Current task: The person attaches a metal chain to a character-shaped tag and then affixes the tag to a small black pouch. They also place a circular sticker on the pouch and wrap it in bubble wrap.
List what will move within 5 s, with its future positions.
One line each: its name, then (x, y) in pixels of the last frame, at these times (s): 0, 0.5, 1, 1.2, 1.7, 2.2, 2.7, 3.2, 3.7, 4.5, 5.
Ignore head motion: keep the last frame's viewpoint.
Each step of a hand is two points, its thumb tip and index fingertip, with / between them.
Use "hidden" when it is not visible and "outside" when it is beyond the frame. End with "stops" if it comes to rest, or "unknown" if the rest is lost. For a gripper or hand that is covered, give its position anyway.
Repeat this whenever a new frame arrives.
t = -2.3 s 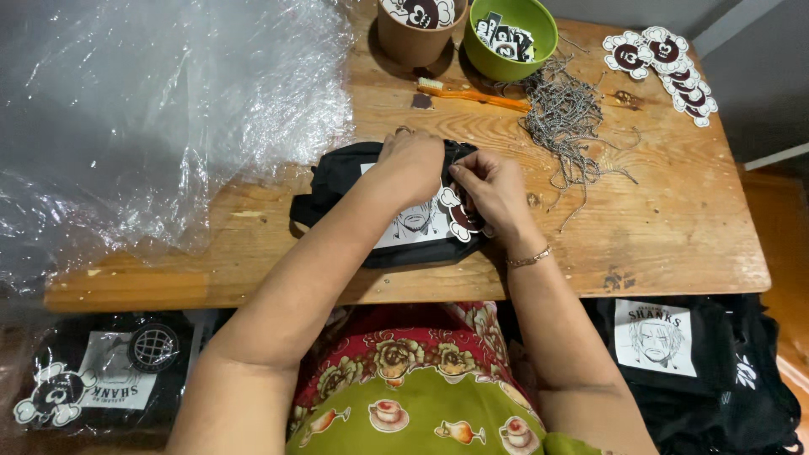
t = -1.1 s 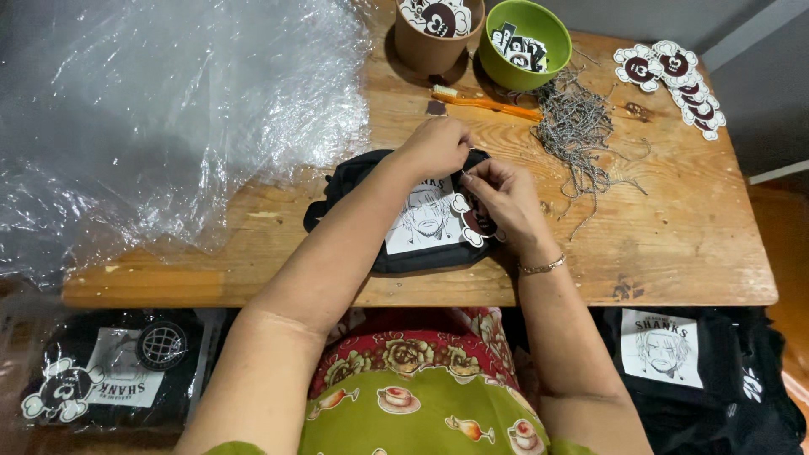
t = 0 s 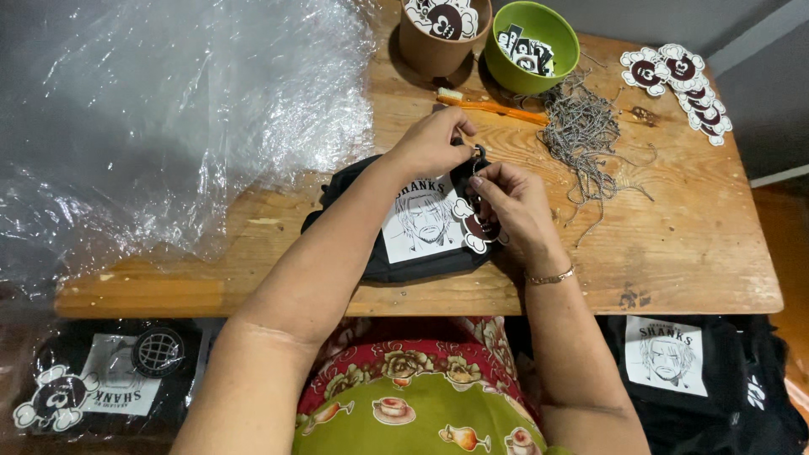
left hand: (470, 154)/(471, 133) (466, 146)/(467, 142) (467, 154)/(472, 136) (462, 155)/(466, 133) (459, 158)/(462, 135) (454, 152)/(463, 150) (455, 166)/(462, 170) (470, 171)/(457, 174) (458, 159)/(457, 169) (441, 169)/(442, 170) (450, 163)/(450, 171)
right hand: (470, 180)/(470, 181) (476, 177)/(475, 179) (486, 169)/(486, 172) (488, 171)/(488, 175) (489, 167)/(489, 171) (486, 172)/(488, 176) (482, 172)/(483, 177) stops

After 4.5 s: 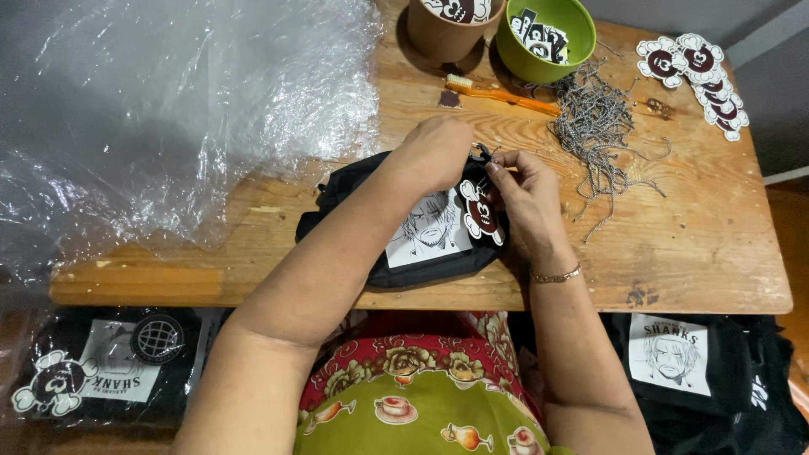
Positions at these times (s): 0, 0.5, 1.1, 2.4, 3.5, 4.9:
skull-and-crossbones tag with ball chain: (483, 211) (482, 211) (482, 207) (470, 182) (462, 187) (468, 201)
left hand: (449, 160)/(449, 161) (458, 153)/(458, 162) (477, 139)/(477, 140) (463, 129)/(478, 129) (452, 131)/(468, 130) (456, 152)/(452, 154)
right hand: (491, 164)/(491, 166) (489, 166)/(489, 167) (493, 163)/(496, 161) (494, 142)/(488, 132) (468, 136)/(468, 135) (474, 144)/(473, 142)

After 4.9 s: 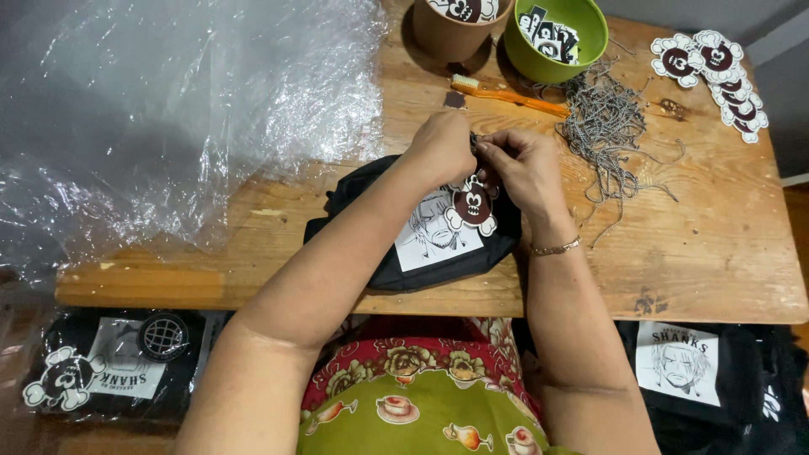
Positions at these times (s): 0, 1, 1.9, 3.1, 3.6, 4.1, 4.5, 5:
left hand: (461, 155)/(457, 157) (468, 156)/(462, 150) (463, 144)/(456, 150) (467, 141)/(470, 143) (466, 146)/(474, 133) (467, 143)/(473, 126) (477, 147)/(474, 128) (475, 149)/(474, 128)

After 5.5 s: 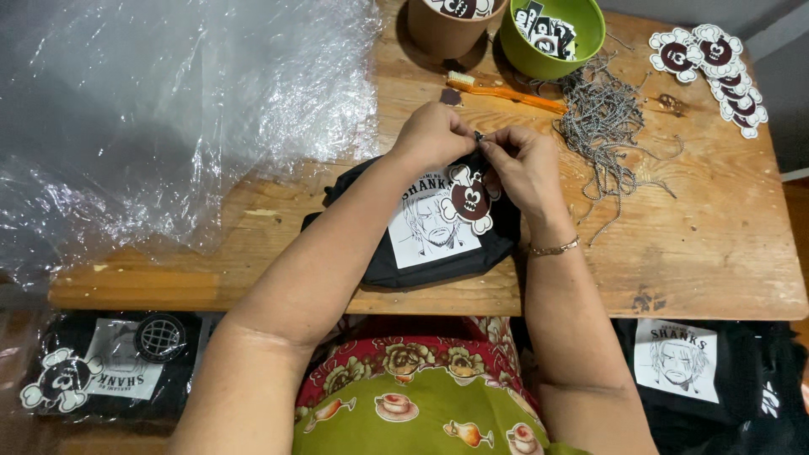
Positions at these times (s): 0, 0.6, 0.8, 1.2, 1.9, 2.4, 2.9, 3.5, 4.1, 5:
left hand: (477, 145)/(477, 139) (468, 139)/(474, 133) (470, 139)/(474, 128) (472, 140)/(478, 129) (469, 139)/(478, 132) (469, 144)/(472, 122) (466, 134)/(455, 112) (460, 146)/(469, 145) (467, 152)/(459, 154) (467, 135)/(471, 122)
right hand: (486, 146)/(482, 144) (479, 149)/(477, 146) (485, 148)/(482, 145) (479, 151)/(477, 149) (472, 150)/(472, 143) (472, 154)/(476, 148) (474, 151)/(477, 146) (477, 150)/(478, 146) (475, 147)/(473, 143) (481, 140)/(480, 134)

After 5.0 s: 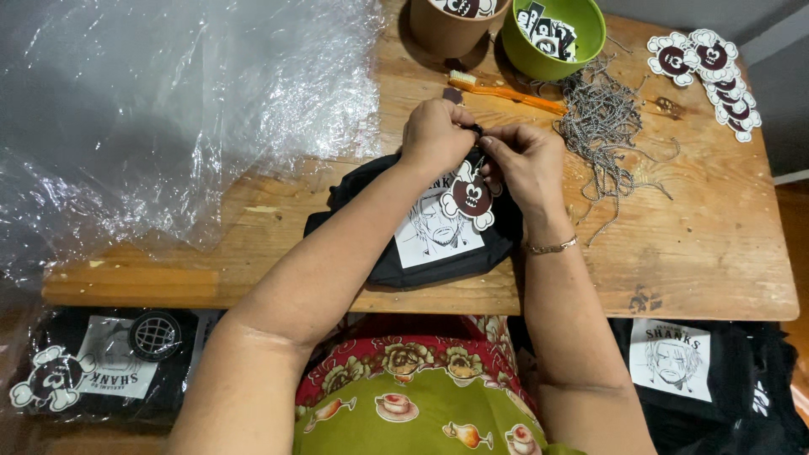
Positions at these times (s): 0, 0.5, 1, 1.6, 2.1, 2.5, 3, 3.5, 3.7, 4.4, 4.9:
left hand: (469, 134)/(472, 121) (474, 139)/(477, 129) (472, 139)/(475, 129) (472, 139)/(478, 129) (470, 145)/(477, 124) (466, 148)/(476, 125) (459, 142)/(466, 122) (465, 149)/(476, 141) stops
right hand: (483, 139)/(482, 133) (482, 143)/(483, 136) (476, 151)/(475, 142) (480, 142)/(480, 135) (474, 147)/(476, 141) (472, 150)/(472, 144) (470, 153)/(471, 146) stops

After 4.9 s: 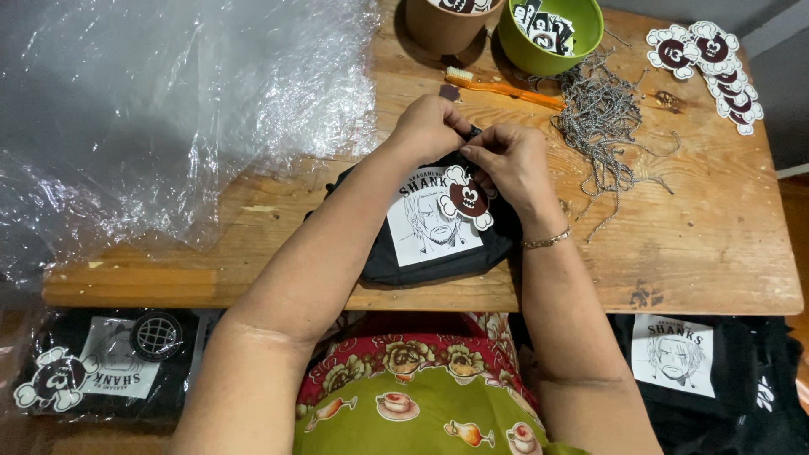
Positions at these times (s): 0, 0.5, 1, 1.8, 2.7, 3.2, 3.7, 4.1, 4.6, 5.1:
left hand: (463, 145)/(471, 132) (461, 147)/(473, 126) (455, 134)/(470, 123) (464, 144)/(468, 121) (461, 144)/(466, 123) (463, 152)/(466, 124) (460, 147)/(460, 122) (458, 147)/(458, 117) stops

